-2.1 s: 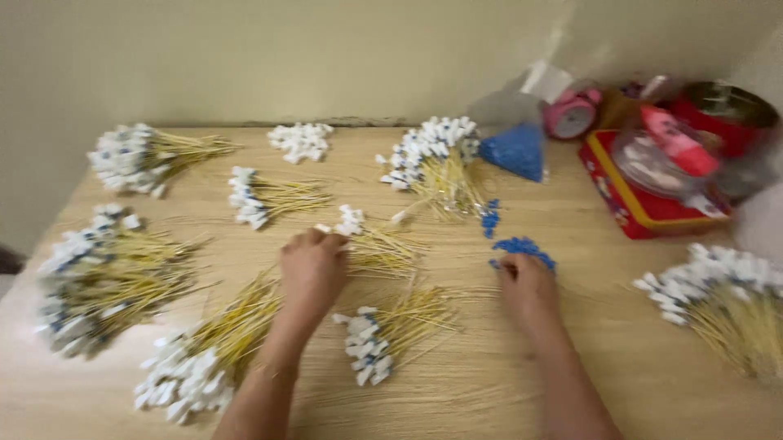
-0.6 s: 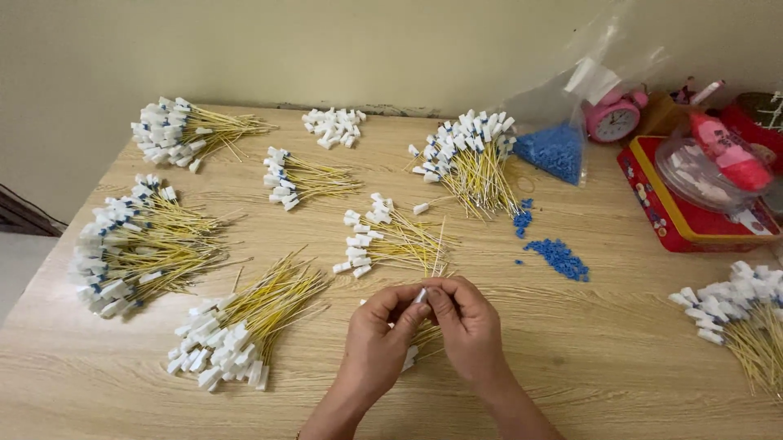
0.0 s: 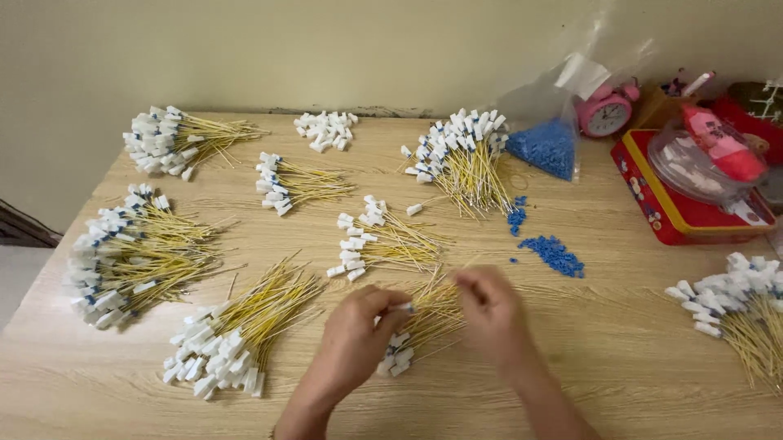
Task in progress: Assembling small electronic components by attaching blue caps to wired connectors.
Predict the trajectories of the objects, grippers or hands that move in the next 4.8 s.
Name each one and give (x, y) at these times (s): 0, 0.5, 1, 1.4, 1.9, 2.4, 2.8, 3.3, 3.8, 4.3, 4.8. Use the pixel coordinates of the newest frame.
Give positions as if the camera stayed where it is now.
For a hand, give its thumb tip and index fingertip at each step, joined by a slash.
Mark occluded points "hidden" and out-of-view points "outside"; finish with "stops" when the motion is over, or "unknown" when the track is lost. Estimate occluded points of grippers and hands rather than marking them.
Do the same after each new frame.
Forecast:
white connector with yellow wires: hidden hidden hidden hidden hidden (372, 218) (403, 296) (412, 311) (409, 312) (413, 312) hidden
left hand: (405, 311)/(406, 299) (414, 220)/(415, 216) (394, 193)/(401, 187) (378, 202)/(381, 191) (377, 218)/(375, 213) (367, 221)/(365, 219) (392, 305)/(395, 283) (411, 330)/(414, 309) (404, 327)/(407, 310) (406, 322)/(406, 305) (351, 271)/(356, 261)
right hand: (457, 291)/(450, 282) (507, 263)/(514, 259) (515, 253)/(521, 253) (511, 256)/(514, 249) (509, 256)/(514, 246) (492, 267)/(492, 261) (417, 307)/(412, 300) (422, 315)/(417, 308) (417, 319)/(412, 304) (432, 311)/(424, 298) (518, 251)/(521, 247)

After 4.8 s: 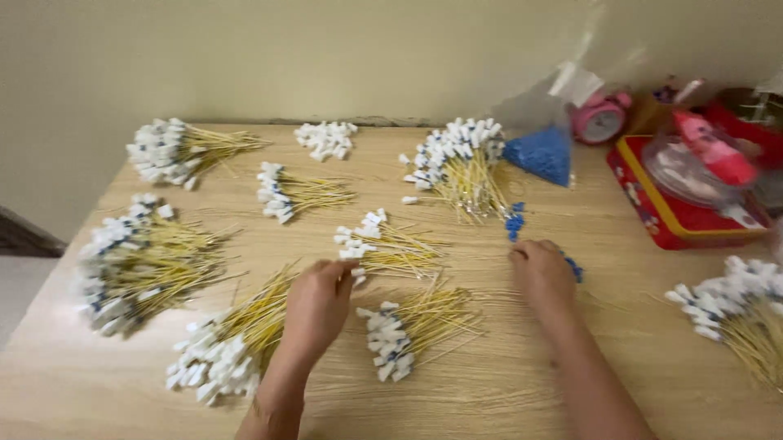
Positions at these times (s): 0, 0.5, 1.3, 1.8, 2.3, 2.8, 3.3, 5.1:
bundle of yellow-wired connectors with blue caps: (414, 328) (414, 328) (414, 328) (414, 328) (414, 328) (414, 328) (400, 342) (267, 173)
white connector with yellow wires: hidden hidden (330, 232) (412, 297) (409, 300) (406, 310) (386, 312) hidden
left hand: (350, 275)/(354, 266) (334, 237)/(341, 228) (323, 232)/(330, 222) (417, 311)/(419, 295) (411, 314)/(416, 294) (406, 321)/(411, 307) (375, 325)/(383, 305) unknown
right hand: (514, 253)/(517, 249) (510, 255)/(514, 252) (452, 280)/(449, 272) (420, 300)/(415, 292) (421, 315)/(407, 295) (416, 329)/(404, 305) (426, 382)/(398, 297) (293, 182)/(296, 161)

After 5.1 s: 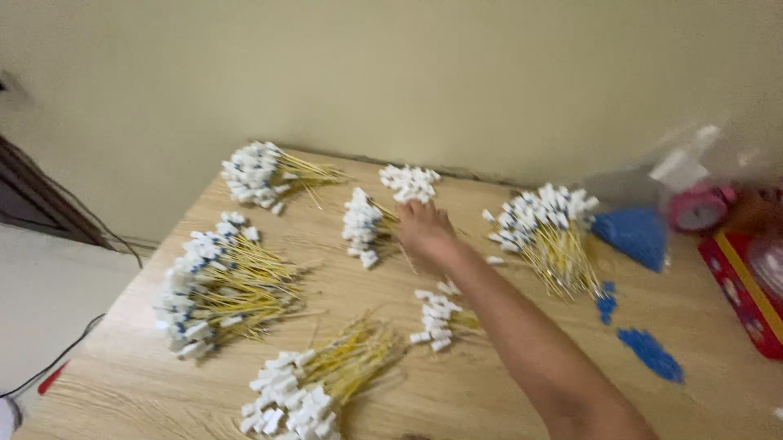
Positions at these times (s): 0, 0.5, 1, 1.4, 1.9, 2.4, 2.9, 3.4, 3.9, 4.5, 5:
white connector with yellow wires: hidden hidden hidden hidden hidden (467, 348) (511, 364) (534, 422) (540, 436) stops
right hand: (403, 234)/(407, 213) (705, 388)/(687, 364) (683, 402)/(652, 376) (647, 383)/(646, 377) (624, 375)/(633, 379) (629, 407)/(613, 397) (586, 428)/(579, 419) (555, 429)/(544, 417) outside/(552, 431) outside/(551, 434) outside/(555, 433)

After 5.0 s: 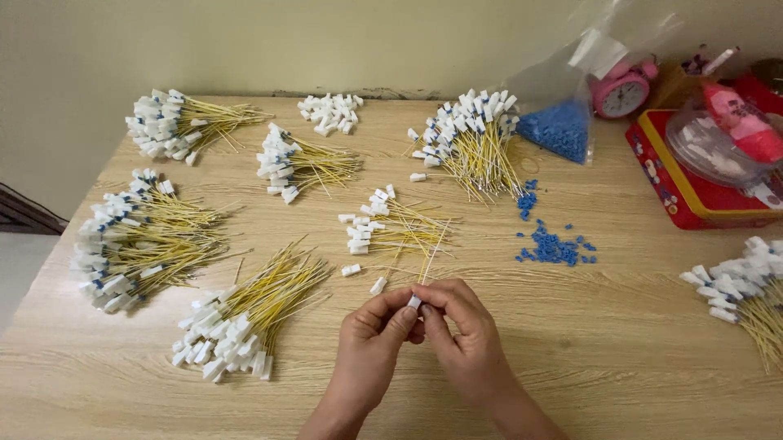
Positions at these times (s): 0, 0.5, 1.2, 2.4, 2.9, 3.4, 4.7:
white connector with yellow wires: (416, 299) (417, 301) (405, 331) stops
white connector with yellow wires: (355, 270) (355, 270) (355, 270) (362, 290) (411, 306) (415, 301) (390, 305)
left hand: (412, 311)/(419, 296) (410, 309)/(418, 296) (389, 320)/(386, 301) (370, 299)/(363, 288) (415, 323)/(416, 298) (416, 314)/(418, 295) (370, 227)/(371, 213)
right hand: (425, 310)/(414, 292) (426, 312)/(416, 295) (520, 234)/(525, 228) (437, 302)/(430, 293) (422, 308)/(415, 299) (426, 308)/(417, 292) (509, 265)/(511, 261)

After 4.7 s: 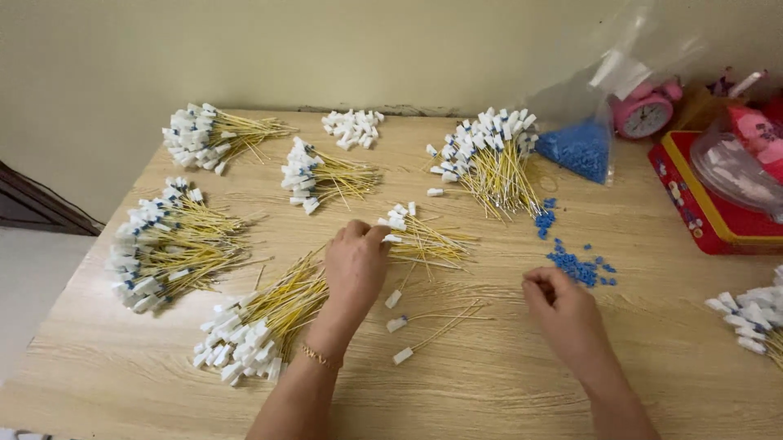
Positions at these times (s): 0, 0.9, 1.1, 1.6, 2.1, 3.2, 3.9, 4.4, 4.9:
white connector with yellow wires: hidden (401, 201) (386, 193) (446, 290) (444, 301) (408, 337) stops
white connector with yellow wires: hidden hidden hidden hidden hidden hidden (408, 189) (410, 227) (419, 289)
left hand: (385, 242)/(386, 229) (402, 212)/(399, 207) (389, 199)/(389, 197) (442, 306)/(449, 292) (439, 310)/(448, 299) (407, 207)/(426, 199) (406, 191)/(411, 184) (405, 241)/(407, 228) (411, 298)/(419, 292)
right hand: (525, 285)/(527, 282) (502, 291)/(495, 282) (501, 291)/(497, 283) (456, 299)/(448, 290) (450, 313)/(441, 295) (542, 270)/(551, 272) (538, 277)/(550, 273) (551, 277)/(556, 272) (513, 267)/(516, 259)

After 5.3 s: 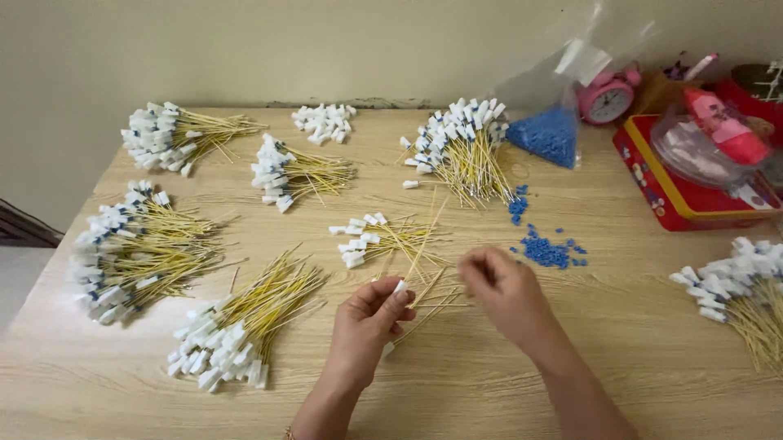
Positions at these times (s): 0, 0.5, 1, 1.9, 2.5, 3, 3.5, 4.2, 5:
white connector with yellow wires: (403, 285) (417, 293) (421, 296) (383, 323) (384, 307) (384, 307) hidden hidden hidden
white connector with yellow wires: hidden hidden hidden hidden hidden (380, 222) (411, 279) (418, 284) (420, 288)
left hand: (403, 294)/(404, 285) (418, 304)/(421, 294) (423, 308)/(425, 294) (387, 322)/(385, 305) (369, 220)/(375, 212) (383, 225)/(385, 214) (416, 292)/(417, 274) (422, 299)/(423, 279) (419, 300)/(422, 284)
right hand: (464, 271)/(462, 269) (437, 294)/(431, 284) (431, 296)/(424, 289) (513, 266)/(520, 254) (521, 260)/(528, 259) (482, 271)/(482, 262) (424, 282)/(418, 272) (433, 294)/(419, 274) (434, 300)/(422, 279)

